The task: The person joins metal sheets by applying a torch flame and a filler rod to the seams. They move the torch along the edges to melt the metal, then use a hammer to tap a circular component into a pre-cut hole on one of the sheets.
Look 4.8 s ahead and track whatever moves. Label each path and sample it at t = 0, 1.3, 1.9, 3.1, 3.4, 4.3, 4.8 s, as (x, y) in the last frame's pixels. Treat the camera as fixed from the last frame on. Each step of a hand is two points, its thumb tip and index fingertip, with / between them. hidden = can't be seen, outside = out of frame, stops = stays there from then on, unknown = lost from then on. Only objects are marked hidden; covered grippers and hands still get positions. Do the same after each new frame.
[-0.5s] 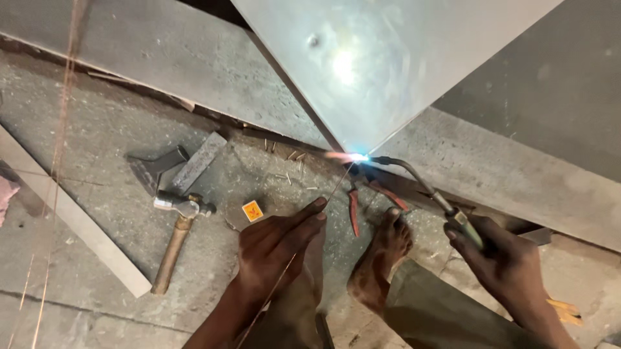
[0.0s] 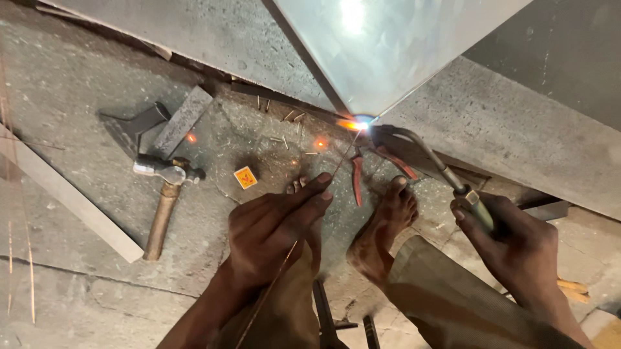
thin metal filler rod: (295, 243) (292, 239) (293, 239) (291, 238) (290, 238) (274, 226) (253, 225)
left hand: (316, 209)/(323, 193) (314, 206)/(321, 192) (315, 204)/(323, 192) (315, 207)/(321, 191) (315, 206)/(320, 192) (287, 196)/(298, 179) (280, 186)/(286, 172)

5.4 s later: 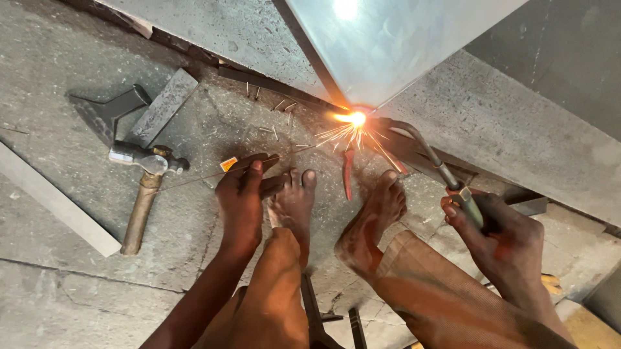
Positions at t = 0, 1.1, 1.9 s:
thin metal filler rod: (236, 170) (237, 164) (233, 155)

